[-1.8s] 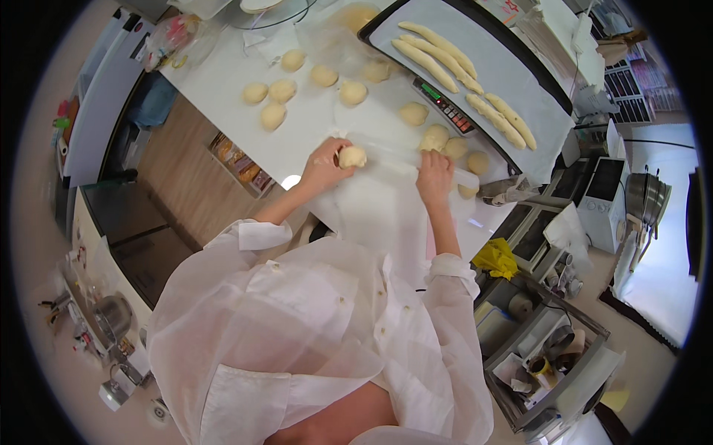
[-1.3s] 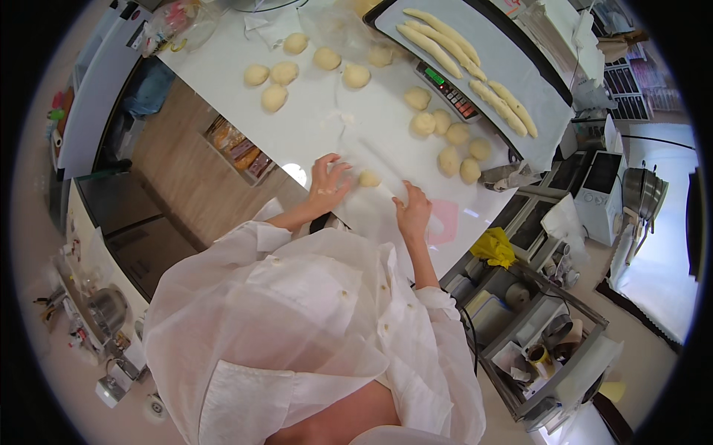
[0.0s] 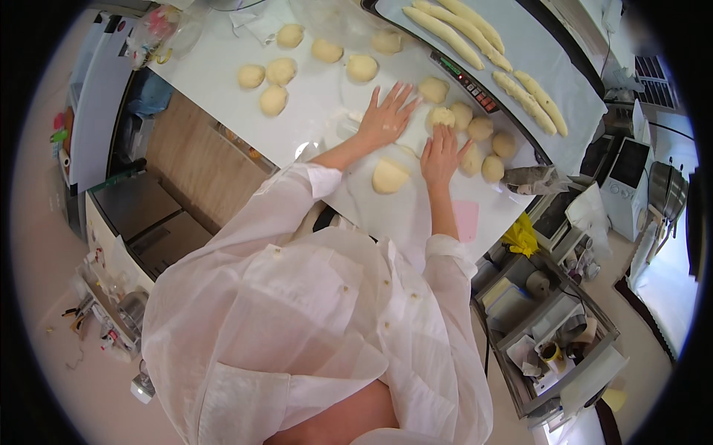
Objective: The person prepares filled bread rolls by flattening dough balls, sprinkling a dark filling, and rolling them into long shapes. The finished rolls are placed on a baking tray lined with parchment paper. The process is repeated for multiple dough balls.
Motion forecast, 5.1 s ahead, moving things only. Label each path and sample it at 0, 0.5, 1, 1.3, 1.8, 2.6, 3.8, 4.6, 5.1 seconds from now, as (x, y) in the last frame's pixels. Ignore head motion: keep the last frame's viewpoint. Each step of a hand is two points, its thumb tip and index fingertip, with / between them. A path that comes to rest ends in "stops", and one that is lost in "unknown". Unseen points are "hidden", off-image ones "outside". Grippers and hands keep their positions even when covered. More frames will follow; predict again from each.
pale dough piece: (392, 172) (392, 172) (390, 172) (396, 195) (392, 173) stops
translucent rolling pin: (401, 142) (371, 190) (363, 201) (345, 219) (360, 206) (421, 132) (407, 148) stops
clear bag of dark filling: (533, 179) (533, 179) (533, 179) (533, 179) (533, 179) (533, 179) (519, 203) (424, 206) (420, 189)
left hand: (406, 121)/(416, 97) (358, 195)/(363, 178) (404, 159)/(407, 146) (409, 201)/(404, 191) (356, 168)/(350, 148) (400, 104)/(403, 79) (504, 206)/(523, 208) (397, 197)/(395, 196) (380, 190)/(379, 175)
right hand: (423, 142)/(437, 124) (382, 219)/(395, 196) (378, 217)/(381, 201) (365, 234)/(363, 218) (380, 222)/(380, 207) (445, 135)/(462, 121) (502, 205)/(508, 199) (417, 232)/(438, 214) (429, 223)/(444, 207)

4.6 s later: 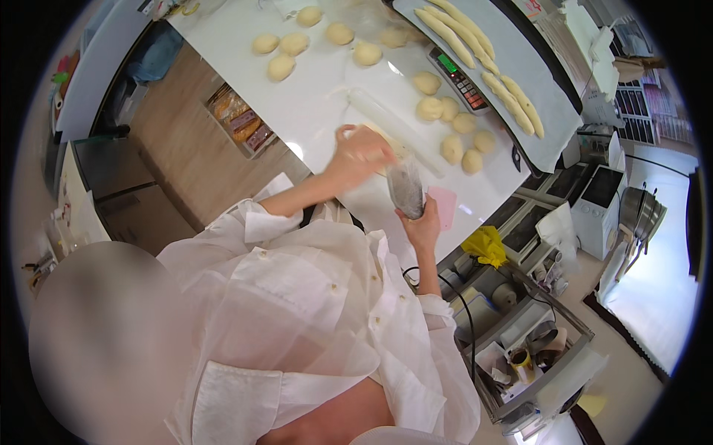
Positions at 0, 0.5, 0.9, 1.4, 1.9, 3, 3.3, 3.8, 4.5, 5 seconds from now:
clear bag of dark filling: (405, 187) (400, 171) (397, 171) (396, 170) (406, 179) (413, 193) (415, 196) (425, 202) (514, 181) (499, 166)
left hand: (386, 160)/(384, 159) (364, 168)/(365, 153) (363, 166)/(365, 153) (364, 167)/(365, 154) (369, 149)/(370, 135) (373, 144)/(377, 138) (375, 152)/(382, 144) (387, 164)/(397, 160) (378, 149)/(386, 142) (378, 154)/(387, 149)
right hand: (397, 210)/(419, 194) (410, 202)/(425, 187) (412, 200)/(425, 186) (415, 199)/(426, 187) (422, 209)/(434, 195) (425, 223)/(438, 211) (425, 225)/(438, 211) (425, 227)/(442, 212) (491, 169)/(508, 183) (480, 169)/(502, 182)

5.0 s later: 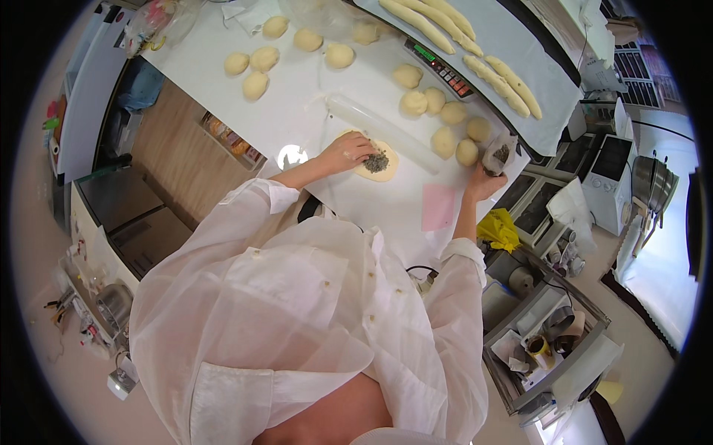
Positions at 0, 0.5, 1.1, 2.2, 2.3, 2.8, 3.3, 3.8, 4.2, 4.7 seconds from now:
left hand: (367, 158)/(376, 153) (366, 161)/(377, 157) (350, 148)/(355, 140) (357, 131)/(358, 128) (357, 132)/(357, 130) (360, 136)/(362, 134) (359, 139)/(362, 134) (368, 141)/(365, 134) (368, 149)/(366, 144) (369, 149)/(366, 142)
right hand: (479, 160)/(503, 170) (482, 166)/(509, 173) (384, 171)/(390, 159) (391, 149)/(395, 146) (390, 150)/(394, 148) (386, 151)/(390, 150) (382, 151)/(387, 146) stops

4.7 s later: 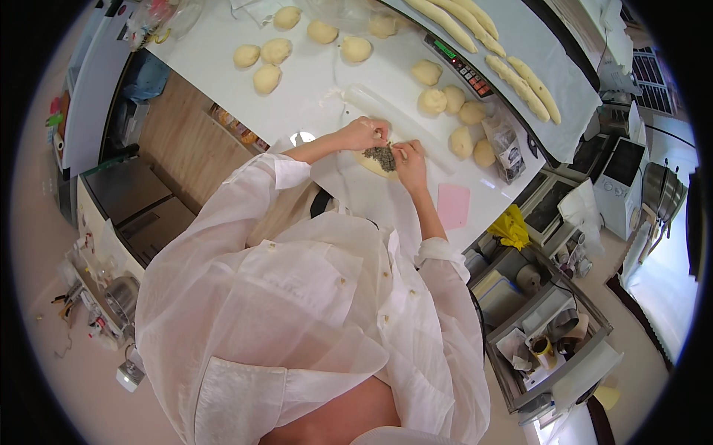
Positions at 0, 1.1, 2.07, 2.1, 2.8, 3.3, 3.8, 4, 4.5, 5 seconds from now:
pink dough scraper: (452, 205) (430, 155) (439, 198) stops
left hand: (384, 145)/(381, 139) (386, 147)/(385, 145) (368, 159)/(373, 157) (367, 159)/(373, 157) (362, 161)/(369, 157) (352, 177)/(366, 159) (368, 164)/(375, 156) (377, 156)/(384, 146) (359, 149)/(364, 144) (358, 147)/(366, 144)
right hand: (397, 147)/(398, 144) (431, 165)/(446, 157) (443, 198)/(459, 183) (442, 196)/(458, 181) (394, 170)/(393, 163) (384, 186)/(390, 167) (390, 174)/(395, 161) (397, 168)/(403, 152) (401, 169)/(403, 160) (399, 174)/(401, 163)

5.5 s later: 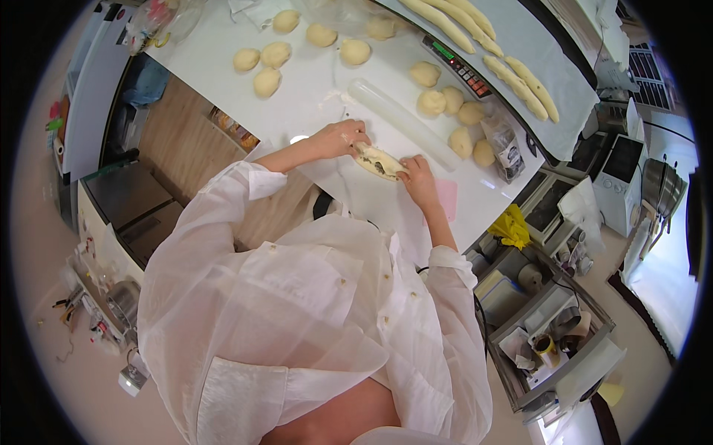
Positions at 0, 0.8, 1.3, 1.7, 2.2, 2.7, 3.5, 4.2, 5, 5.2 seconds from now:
left hand: (355, 153)/(363, 145) (390, 178)/(392, 176) (397, 170)/(398, 167) (393, 168)/(391, 165) (394, 173)/(395, 167) (398, 170)/(406, 160) (379, 169)/(382, 161) (374, 164)/(375, 155) stops
right hand: (401, 174)/(403, 160) (412, 175)/(412, 166) (404, 175)/(405, 170) (406, 169)/(409, 164) (406, 174)/(410, 168) (411, 179)/(408, 173) (395, 172)/(399, 165) (380, 165)/(385, 158) (381, 158)/(380, 151) (381, 157)/(381, 152)

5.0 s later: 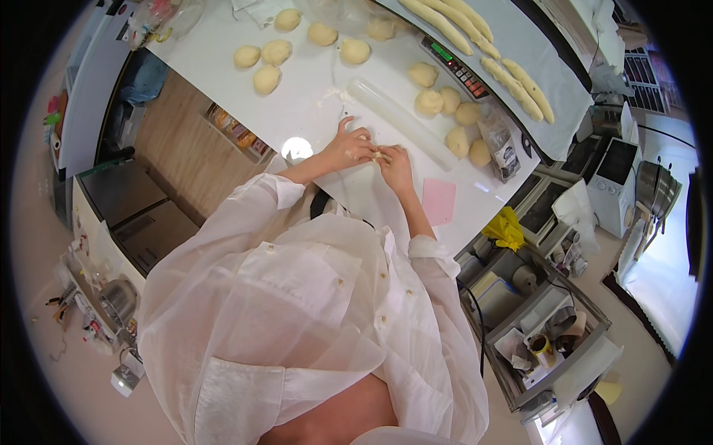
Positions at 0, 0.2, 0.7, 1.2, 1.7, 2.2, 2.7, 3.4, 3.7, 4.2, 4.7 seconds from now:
left hand: (369, 159)/(372, 155) (371, 157)/(372, 154) (358, 163)/(355, 152) (360, 152)/(359, 145) (358, 152)/(358, 146) (362, 145)/(362, 137) (362, 144)/(369, 132) (351, 152)/(355, 141) (353, 144)/(356, 138) (351, 148)/(356, 136) (351, 152)/(356, 138)
right hand: (379, 158)/(378, 150) (379, 157)/(379, 151) (369, 158)/(372, 146) (363, 154)/(369, 141) (363, 154)/(367, 149) (365, 148)/(367, 146) (364, 148)/(367, 144) (357, 152)/(361, 142) (362, 147)/(364, 143) (364, 152)/(364, 141) (369, 161)/(365, 148)

